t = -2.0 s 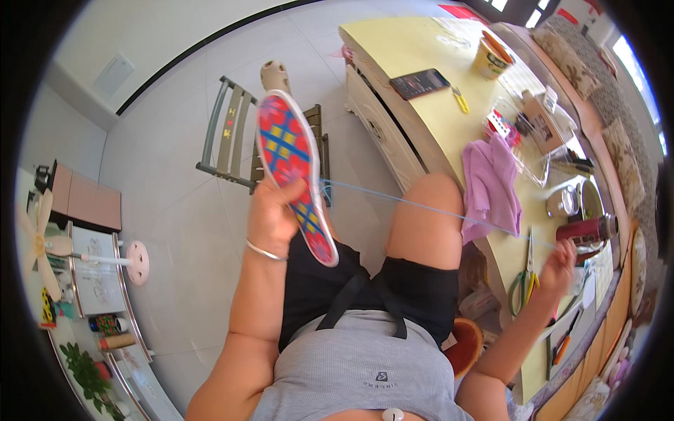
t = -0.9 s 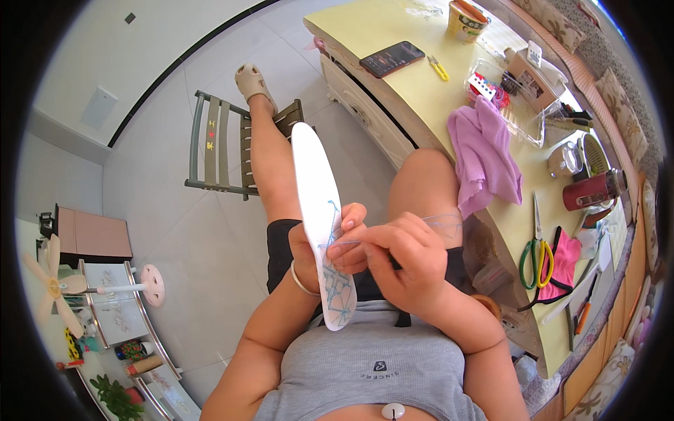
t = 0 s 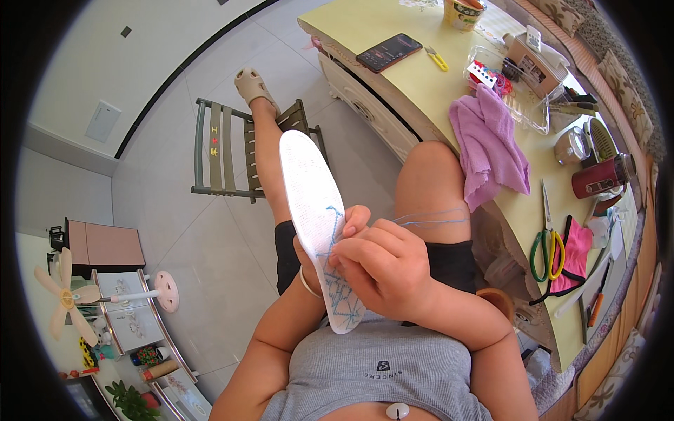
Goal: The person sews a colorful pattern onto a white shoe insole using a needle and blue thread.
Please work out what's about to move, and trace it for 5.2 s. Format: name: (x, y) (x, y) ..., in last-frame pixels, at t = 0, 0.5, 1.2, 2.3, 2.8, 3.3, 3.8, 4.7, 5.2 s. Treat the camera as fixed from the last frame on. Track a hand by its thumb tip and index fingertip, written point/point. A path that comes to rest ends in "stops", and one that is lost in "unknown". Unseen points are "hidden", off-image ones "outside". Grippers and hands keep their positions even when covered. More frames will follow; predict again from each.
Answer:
embroidered shoe insole: (319, 229) (325, 229) (361, 212) (347, 210) (348, 212) (349, 211) (345, 209) (378, 216) (386, 239)
needle with blue thread: (332, 250) (334, 249) hidden (385, 219) (381, 214) (369, 234) (379, 228) (387, 230) (374, 218)
left hand: (309, 220)/(342, 232) (317, 225)/(344, 231) (369, 227)/(360, 204) (357, 223)/(354, 206) (360, 223)/(358, 210) (362, 225)/(357, 211) (360, 231)/(355, 216) (366, 245)/(365, 232) (359, 237)/(361, 226)
right hand: (345, 255)/(343, 251) (348, 252)/(346, 247) (401, 223)/(415, 199) (391, 232)/(390, 214) (387, 218)/(393, 216) (381, 243)/(382, 239) (394, 235)/(396, 233) (394, 241)/(396, 239) (390, 237)/(396, 231)

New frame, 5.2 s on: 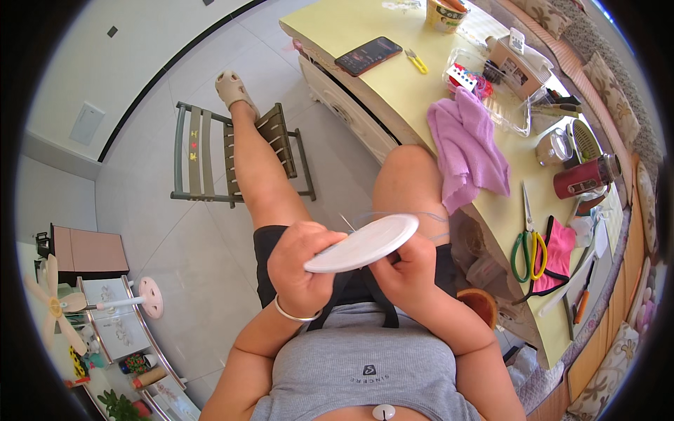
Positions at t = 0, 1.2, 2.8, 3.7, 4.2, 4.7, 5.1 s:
embroidered shoe insole: (361, 244) (184, 194) (311, 233) (344, 223) (343, 223) (340, 221) (344, 217)
needle with blue thread: (349, 224) (587, 225) (307, 246) (375, 241) (375, 240) (377, 225) (369, 241)
left hand: (335, 243)/(336, 232) (181, 189)/(185, 189) (319, 210)/(337, 230) (350, 241)/(336, 213) (349, 240)/(336, 210) (348, 235)/(336, 208) (352, 231)/(348, 226)
right hand: (366, 242)/(372, 236) (590, 231)/(592, 230) (325, 253)/(319, 244) (376, 237)/(371, 239) (375, 239)/(368, 236) (376, 234)/(376, 220) (386, 246)/(386, 245)

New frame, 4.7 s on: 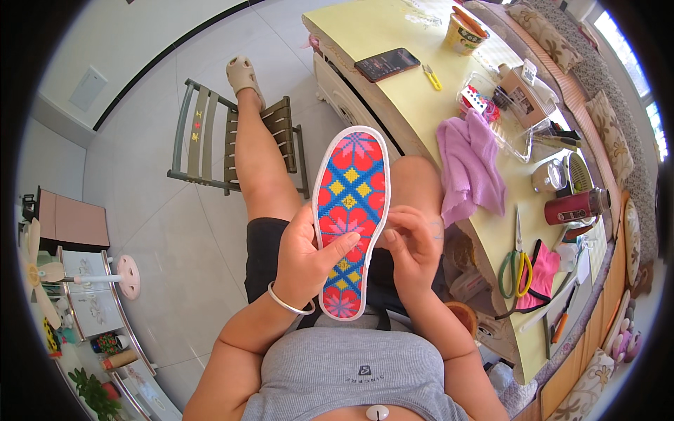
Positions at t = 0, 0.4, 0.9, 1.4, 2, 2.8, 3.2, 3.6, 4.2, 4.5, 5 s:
embroidered shoe insole: (350, 220) (351, 217) (243, 162) (332, 211) (330, 211) (345, 216) (343, 223) (325, 204) (296, 207) (317, 223) (314, 225)
needle with blue thread: (383, 228) (379, 242) (600, 255) (361, 225) (360, 227) (367, 232) (410, 213) (447, 195) (515, 224) (328, 237) (325, 238)
left hand: (357, 234)/(346, 207) (357, 231)/(353, 226) (246, 167)/(240, 167) (345, 228)/(344, 218) (345, 230)/(345, 223) (349, 237)/(344, 226) (346, 243)/(348, 221) (324, 228)/(325, 195) (282, 197)/(307, 195) (303, 219)/(338, 223) (304, 225)/(339, 225)
right hand: (381, 237)/(383, 223) (394, 249)/(396, 247) (608, 262)/(608, 257) (376, 238)/(377, 230) (377, 240)/(377, 230) (372, 240)/(375, 236) (374, 238)/(370, 233) (468, 193)/(461, 184) (531, 211)/(531, 203) (346, 245)/(350, 238) (336, 244)/(337, 240)

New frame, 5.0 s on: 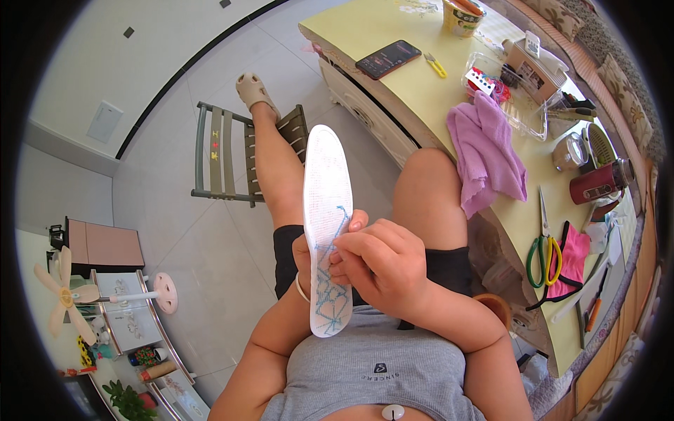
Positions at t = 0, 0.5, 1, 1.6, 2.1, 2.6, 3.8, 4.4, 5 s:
embroidered shoe insole: (326, 229) (332, 230) (353, 218) (229, 178) (329, 209) (334, 212) (356, 219) (360, 229) (275, 205)
needle with blue thread: (333, 242) (338, 242) (382, 228) (618, 195) (377, 221) (366, 226) (371, 236) (413, 196) (573, 194)
left hand: (316, 230)/(351, 227) (327, 230)/(354, 227) (356, 234)/(349, 202) (240, 182)/(228, 181) (344, 224)/(330, 204) (350, 233)/(335, 210) (361, 241)/(350, 221) (358, 254)/(352, 210) (258, 197)/(277, 188)
right hand: (346, 247)/(344, 242) (351, 249)/(350, 242) (380, 228)/(380, 221) (627, 215)/(628, 207) (405, 227)/(403, 218) (384, 237)/(383, 229) (376, 240)/(380, 228) (430, 194)/(421, 195) (583, 197)/(581, 188)

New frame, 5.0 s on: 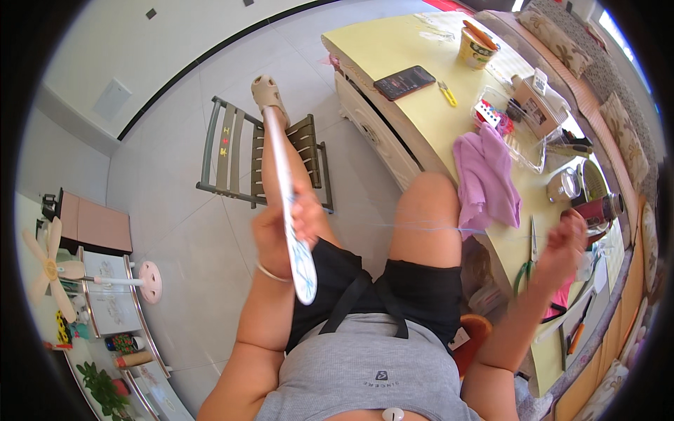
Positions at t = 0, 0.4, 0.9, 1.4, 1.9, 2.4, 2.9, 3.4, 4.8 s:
embroidered shoe insole: (290, 206) (334, 233) (333, 233) (360, 226) (365, 222) (275, 178) (323, 199) (358, 219) (331, 207)
needle with blue thread: (563, 223) (344, 242) (339, 243) (374, 235) (393, 236) (566, 218) (447, 207) (389, 222) (412, 260)
left hand: (275, 197)/(294, 190) (320, 224)/(359, 232) (325, 229)/(357, 229) (352, 230)/(365, 220) (369, 240)/(367, 216) (280, 187)/(267, 182) (333, 210)/(322, 194) (363, 234)/(356, 217) (338, 223)/(329, 202)
right hand: (572, 226)/(571, 218) (359, 251)/(359, 244) (353, 249)/(352, 243) (378, 239)/(377, 236) (393, 239)/(393, 227) (584, 241)/(588, 228) (453, 221)/(451, 203) (394, 225)/(387, 220) (416, 260)/(415, 270)

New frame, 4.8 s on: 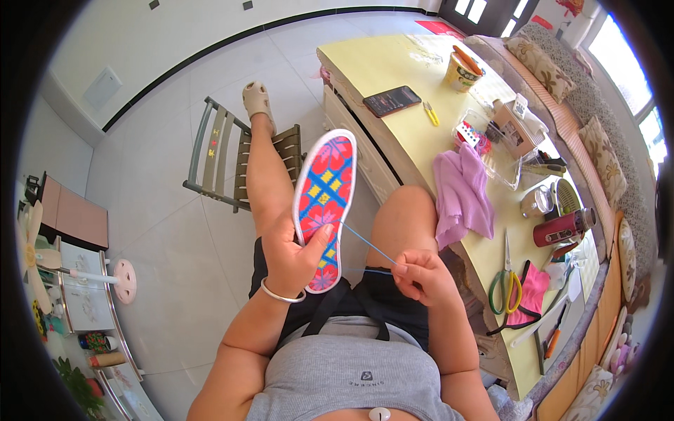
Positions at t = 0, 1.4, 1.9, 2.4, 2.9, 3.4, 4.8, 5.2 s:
embroidered shoe insole: (323, 210) (328, 236) (289, 220) (292, 187) (303, 200) (338, 224) (353, 228) (354, 227)
needle with blue thread: (395, 264) (368, 236) (429, 224) (502, 235) (538, 240) (366, 238) stops
left hand: (329, 226)/(321, 205) (320, 234)/(333, 238) (278, 208)/(297, 215) (289, 196)/(284, 187) (304, 206)/(300, 193) (343, 243)/(342, 230) (355, 251)/(352, 240) (355, 246)/(351, 238)
right hand: (399, 264)/(398, 273) (370, 240)/(373, 235) (437, 223)/(435, 222) (513, 240)/(510, 223) (552, 244)/(558, 231) (382, 249)/(381, 242) (372, 258)/(374, 247) (375, 250)/(376, 247)

